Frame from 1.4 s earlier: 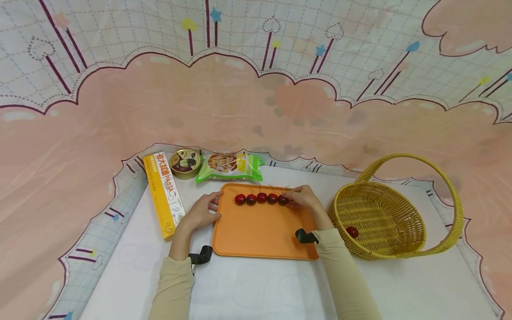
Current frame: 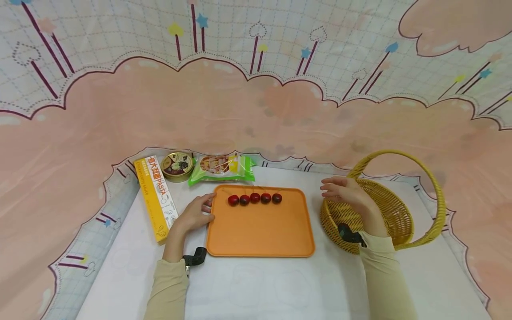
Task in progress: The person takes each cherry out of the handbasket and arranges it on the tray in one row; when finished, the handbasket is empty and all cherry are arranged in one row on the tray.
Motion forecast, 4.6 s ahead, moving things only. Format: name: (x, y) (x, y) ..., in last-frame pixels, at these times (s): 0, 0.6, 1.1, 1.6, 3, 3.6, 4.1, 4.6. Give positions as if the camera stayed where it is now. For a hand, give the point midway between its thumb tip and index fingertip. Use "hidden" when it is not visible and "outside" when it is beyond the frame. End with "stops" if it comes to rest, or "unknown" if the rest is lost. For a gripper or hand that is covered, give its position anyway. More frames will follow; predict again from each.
dark red cherry: (344, 228) (344, 228) (344, 228) (343, 226) (345, 198) (319, 188) (292, 194) (288, 199)
right hand: (318, 183) (341, 202) (338, 214) (334, 223) (338, 196) (315, 186) (288, 192) (283, 196)

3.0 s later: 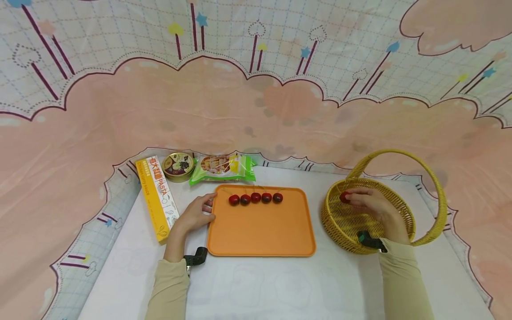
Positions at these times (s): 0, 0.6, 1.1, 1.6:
dark red cherry: (346, 197) (320, 188) (293, 194) (288, 198)
right hand: (339, 195) (316, 185) (289, 192) (284, 195)

